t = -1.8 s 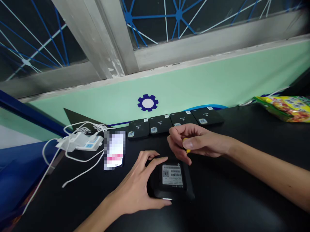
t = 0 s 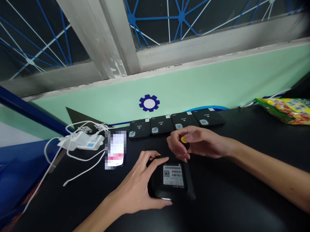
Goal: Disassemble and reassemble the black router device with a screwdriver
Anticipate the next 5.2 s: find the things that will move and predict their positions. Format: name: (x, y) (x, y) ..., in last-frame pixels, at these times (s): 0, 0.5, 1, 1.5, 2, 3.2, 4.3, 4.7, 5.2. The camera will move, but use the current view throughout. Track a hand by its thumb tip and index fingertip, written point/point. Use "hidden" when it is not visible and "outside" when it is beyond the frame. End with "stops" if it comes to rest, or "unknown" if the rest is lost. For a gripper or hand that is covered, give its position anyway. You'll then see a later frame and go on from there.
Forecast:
black router with white label: (172, 179) (172, 179) (172, 179) (172, 179) (172, 179) (172, 179) (174, 179) (176, 181) (176, 184)
yellow and black screwdriver: (185, 143) (186, 147) (185, 145) (186, 149) (186, 145) (184, 144) (185, 147) (191, 148) (191, 151)
right hand: (184, 138)/(186, 154) (186, 154)/(186, 151) (181, 139)/(187, 159) (187, 160)/(184, 153) (182, 138)/(189, 155) (183, 141)/(179, 147) (185, 146)/(182, 146) (191, 140)/(185, 157) (192, 141)/(185, 159)

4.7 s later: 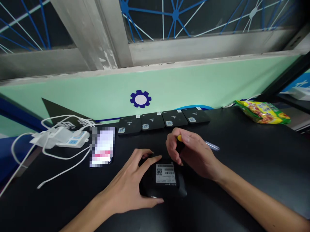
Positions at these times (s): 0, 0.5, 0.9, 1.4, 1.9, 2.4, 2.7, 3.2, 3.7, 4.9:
right hand: (180, 136)/(174, 151) (181, 136)/(174, 154) (183, 131)/(176, 147) (181, 139)/(175, 145) (179, 143)/(176, 150) (182, 135)/(177, 155) (180, 145)/(177, 147) (182, 136)/(178, 154) (182, 134)/(175, 152) (182, 134)/(175, 149)

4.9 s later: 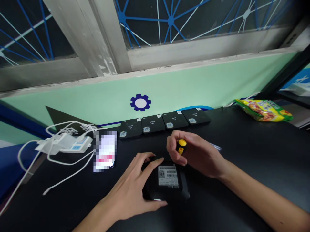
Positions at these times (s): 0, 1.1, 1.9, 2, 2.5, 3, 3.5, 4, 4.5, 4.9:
black router with white label: (167, 179) (167, 179) (167, 179) (167, 180) (167, 180) (167, 179) (167, 179) (167, 179) (167, 179) (165, 167)
left hand: (160, 201)/(164, 160) (161, 202)/(165, 160) (162, 201)/(164, 160) (162, 201)/(164, 160) (161, 202)/(164, 160) (161, 200)/(161, 156) (161, 202)/(161, 157) (161, 201)/(161, 157) (161, 202)/(161, 158) (148, 168)/(152, 150)
right hand: (182, 136)/(175, 151) (178, 146)/(170, 148) (181, 140)/(175, 149) (181, 143)/(175, 146) (180, 141)/(176, 155) (185, 131)/(182, 156) (182, 145)/(180, 146) (182, 142)/(180, 156) (183, 137)/(184, 162) (182, 142)/(186, 161)

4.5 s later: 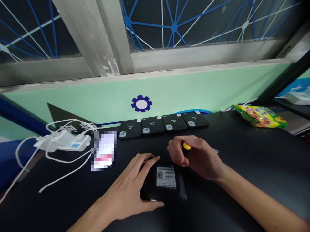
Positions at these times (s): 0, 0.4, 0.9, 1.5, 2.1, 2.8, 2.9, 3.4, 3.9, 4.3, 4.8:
black router with white label: (165, 180) (164, 168) (166, 175) (165, 178) stops
yellow and black screwdriver: (186, 149) (185, 152) (192, 151) (192, 140) (182, 146) (184, 148) (186, 149) (184, 150) (183, 150) (188, 147) (183, 152)
left hand: (158, 203)/(160, 159) (147, 169)/(151, 151) (158, 200)/(161, 160) (152, 202)/(161, 163) (152, 203)/(163, 164) (156, 200)/(163, 163) (156, 201)/(163, 163) (159, 188)/(161, 159) stops
right hand: (183, 139)/(183, 162) (181, 143)/(185, 162) (192, 140)/(188, 159) (191, 130)/(191, 147) (185, 141)/(179, 153) (185, 141)/(181, 154) (186, 143)/(183, 154) (183, 141)/(181, 160) (182, 145)/(182, 152) stops

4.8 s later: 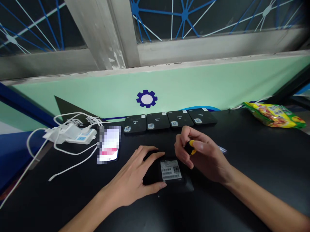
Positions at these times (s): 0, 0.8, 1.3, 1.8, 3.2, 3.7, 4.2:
right hand: (190, 142)/(188, 148) (191, 136)/(189, 156) (191, 140)/(187, 145) (194, 133)/(189, 152) (192, 141)/(191, 151) (190, 149)/(190, 147) (193, 135)/(192, 154)

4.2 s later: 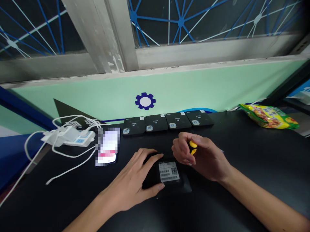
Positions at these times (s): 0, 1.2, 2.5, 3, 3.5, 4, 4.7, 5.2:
right hand: (190, 137)/(189, 155) (185, 154)/(183, 155) (186, 146)/(189, 147) (190, 135)/(186, 149) (186, 142)/(185, 151) (188, 139)/(184, 143) (186, 141)/(185, 148) (190, 136)/(185, 150)

